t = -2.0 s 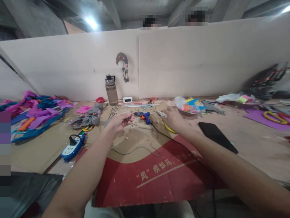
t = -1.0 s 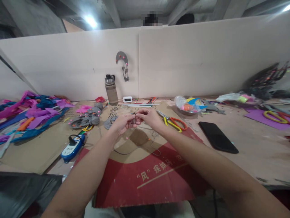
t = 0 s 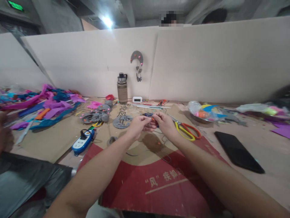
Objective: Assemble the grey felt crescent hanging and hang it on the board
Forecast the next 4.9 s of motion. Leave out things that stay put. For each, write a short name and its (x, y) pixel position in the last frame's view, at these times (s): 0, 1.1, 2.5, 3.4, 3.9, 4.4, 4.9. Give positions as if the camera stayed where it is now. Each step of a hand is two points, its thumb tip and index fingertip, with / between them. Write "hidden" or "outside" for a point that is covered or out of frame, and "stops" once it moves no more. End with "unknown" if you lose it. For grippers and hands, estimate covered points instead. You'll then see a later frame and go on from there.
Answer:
blue hot glue gun: (149, 114) (149, 114) (149, 114) (155, 109) (133, 110) (128, 115) (128, 114)
short piece of grey yarn: (152, 117) (151, 117) (124, 108) (117, 117) stops
left hand: (153, 118)/(153, 121) (153, 117)/(154, 120) (124, 105)/(124, 108) (115, 117)/(116, 118) stops
right hand: (153, 115)/(154, 119) (153, 116)/(152, 117) (161, 120)/(163, 123) (157, 116)/(157, 113) (134, 118)/(133, 115) (129, 121)/(129, 119) (129, 121)/(129, 118)

